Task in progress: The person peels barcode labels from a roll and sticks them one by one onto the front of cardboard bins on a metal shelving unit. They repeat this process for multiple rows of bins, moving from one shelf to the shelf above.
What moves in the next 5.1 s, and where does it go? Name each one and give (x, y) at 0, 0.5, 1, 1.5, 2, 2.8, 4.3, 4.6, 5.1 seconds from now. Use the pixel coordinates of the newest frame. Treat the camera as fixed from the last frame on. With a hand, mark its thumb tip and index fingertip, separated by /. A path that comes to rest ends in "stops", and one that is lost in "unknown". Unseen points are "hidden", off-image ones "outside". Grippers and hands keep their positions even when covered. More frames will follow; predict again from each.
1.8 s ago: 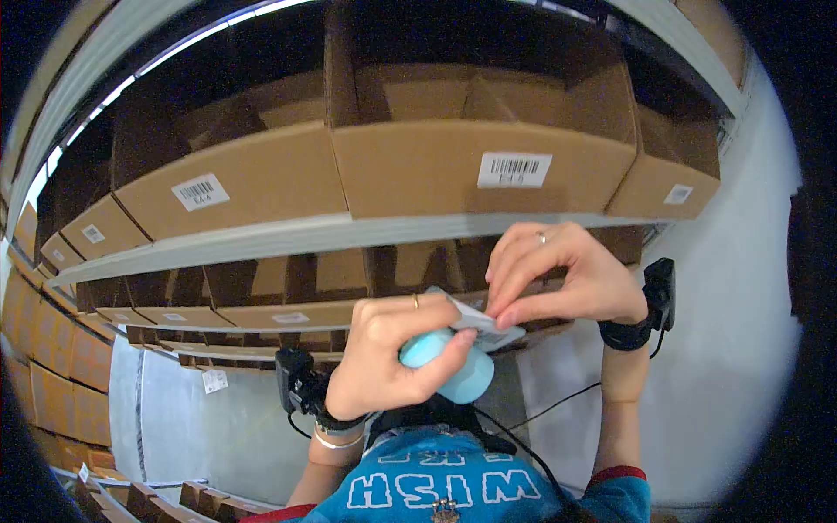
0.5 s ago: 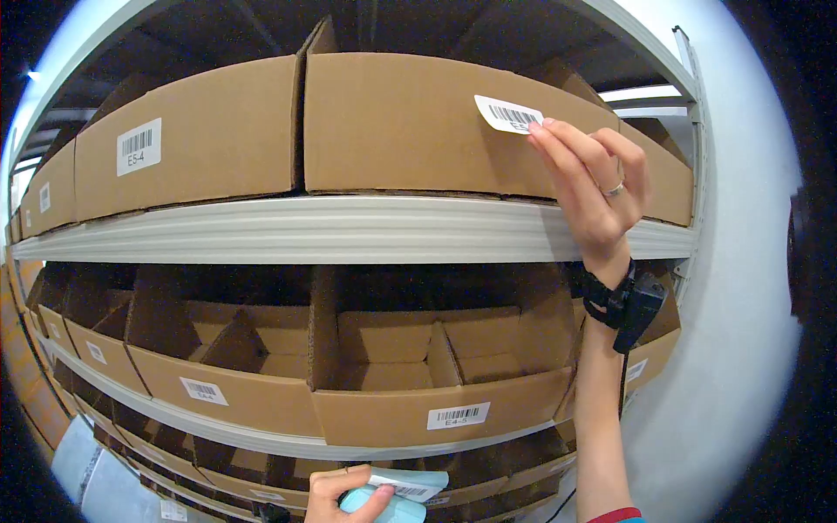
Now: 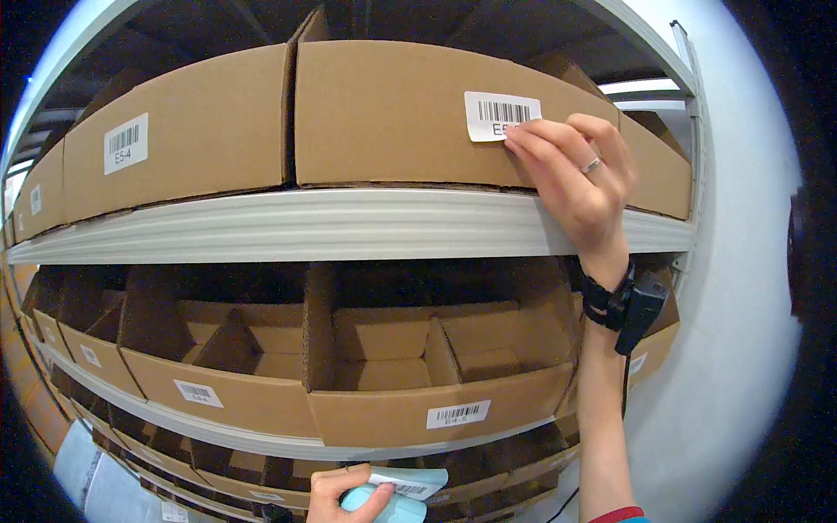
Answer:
light blue label roll: (388, 506) (379, 517) (430, 515) (596, 495) (615, 496) (602, 494) (604, 471) (599, 480) (582, 504)
white barcode label E5-5: (502, 116) (514, 131) stops
white barcode label E5-6: hidden hidden (446, 490) (614, 463) (630, 454) (625, 461) (671, 178) stops
left hand: (387, 487)/(382, 484) (384, 501)/(379, 497) (430, 489)/(425, 485) (598, 480)/(590, 465) (617, 474)/(608, 474) (608, 476)/(596, 478) (606, 456)/(594, 453) (601, 464)/(589, 463) (583, 486)/(573, 487)
right hand: (523, 146)/(522, 131) (512, 209)/(530, 133) (454, 521)/(458, 502) (621, 436)/(603, 448) (644, 412)/(642, 414) (629, 456)/(625, 451) (678, 197)/(682, 190) (674, 218)/(677, 203) (684, 235)/(686, 203)

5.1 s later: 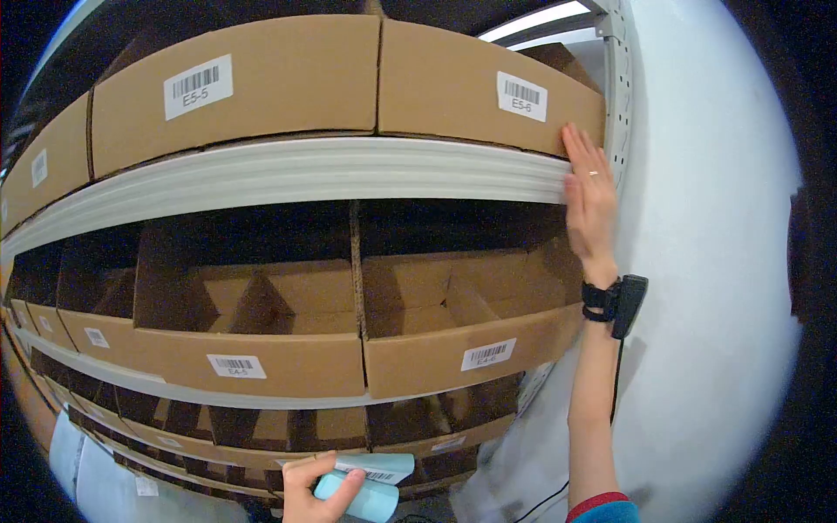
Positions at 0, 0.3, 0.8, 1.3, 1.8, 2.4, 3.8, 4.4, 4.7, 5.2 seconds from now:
light blue label roll: (362, 497) (340, 504) (291, 509) outside outside outside (157, 455) (69, 431) hidden (31, 387)
left hand: (363, 474)/(356, 470) (336, 480)/(331, 478) (278, 484)/(275, 482) (298, 515)/(299, 512) outside outside (135, 439)/(142, 450) (57, 420)/(64, 428) unknown
right hand: (563, 171)/(568, 130) (473, 146)/(484, 96) (471, 209)/(474, 168) (319, 492)/(297, 504) (244, 471)/(233, 496) (213, 438)/(216, 457) (126, 429)/(137, 431) (76, 401)/(80, 408) (40, 405)/(42, 407) unknown

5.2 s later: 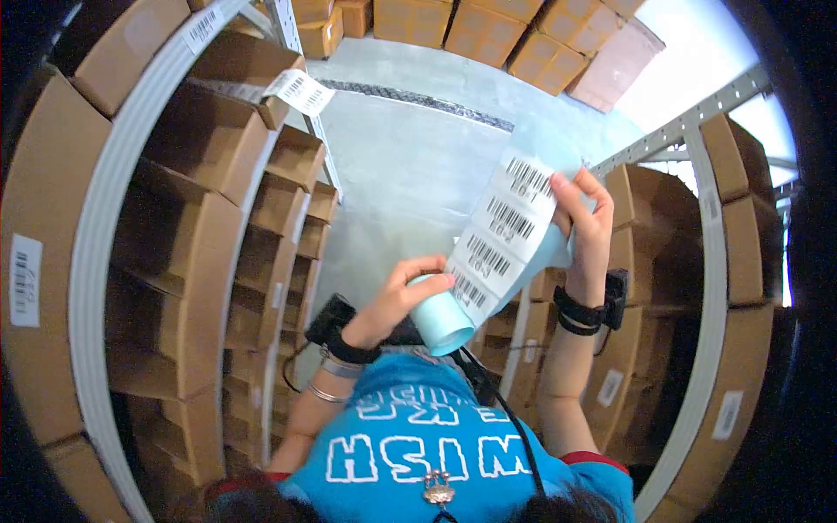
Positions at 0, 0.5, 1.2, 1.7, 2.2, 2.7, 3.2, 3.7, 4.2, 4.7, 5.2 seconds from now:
light blue label roll: (439, 316) (457, 244) (388, 186) (386, 202) (388, 244) (399, 268) (402, 269) (403, 265) (402, 270) (400, 268) (412, 176)
strip of E6 barcode labels: (504, 235) (534, 141) (518, 115) (493, 156) (461, 259) (465, 275) (464, 282) (458, 284) (468, 292) (468, 281) (500, 202)
left hand: (452, 279)/(461, 283) (461, 200)/(464, 212) (402, 152)/(404, 166) (407, 170)/(405, 174) (420, 220)/(413, 223) (443, 242)/(439, 245) (444, 242)/(436, 244) (440, 230)/(437, 236) (443, 253)/(432, 252) (438, 251)/(427, 247) (442, 158)/(437, 162)
right hand: (555, 181)/(548, 186) (588, 59)/(582, 62) (597, 64)/(591, 68) (589, 93)/(603, 75) (451, 213)/(449, 216) (453, 237)/(455, 235) (458, 237)/(457, 239) (452, 232)/(451, 235) (457, 257)/(460, 261) (478, 260)/(470, 255) (533, 184)/(526, 174)

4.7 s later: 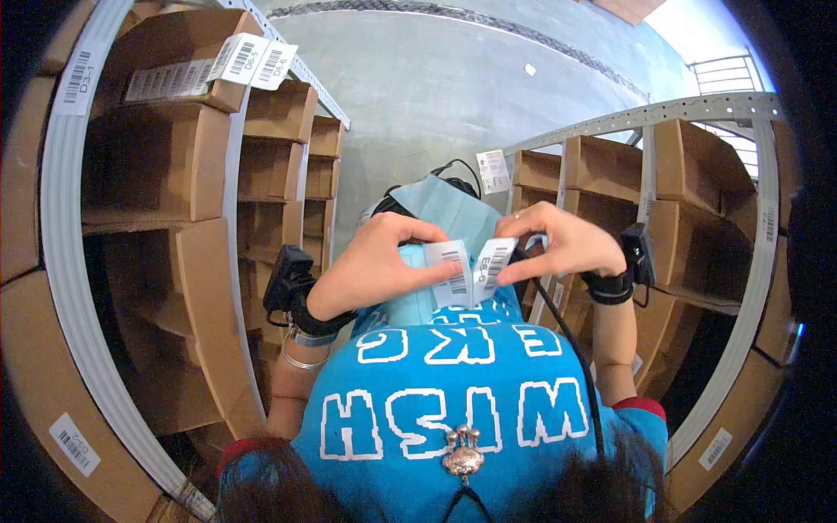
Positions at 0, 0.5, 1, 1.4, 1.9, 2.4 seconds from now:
light blue label roll: (411, 293) (412, 182) (427, 159) (415, 171) (448, 168) (437, 179)
strip of E6 barcode labels: (493, 267) (535, 179) (617, 182) (647, 179) (687, 183) (653, 179)
left hand: (454, 273)/(443, 255) (455, 151)/(448, 148) (464, 130)/(458, 136) (448, 151)/(443, 158) (475, 147)/(472, 152) (458, 152)/(454, 159)
right hand: (504, 283)/(495, 266) (585, 191)/(576, 167) (668, 219)/(671, 205) (709, 209)/(699, 197) (740, 196)/(741, 206) (708, 148)/(727, 167)

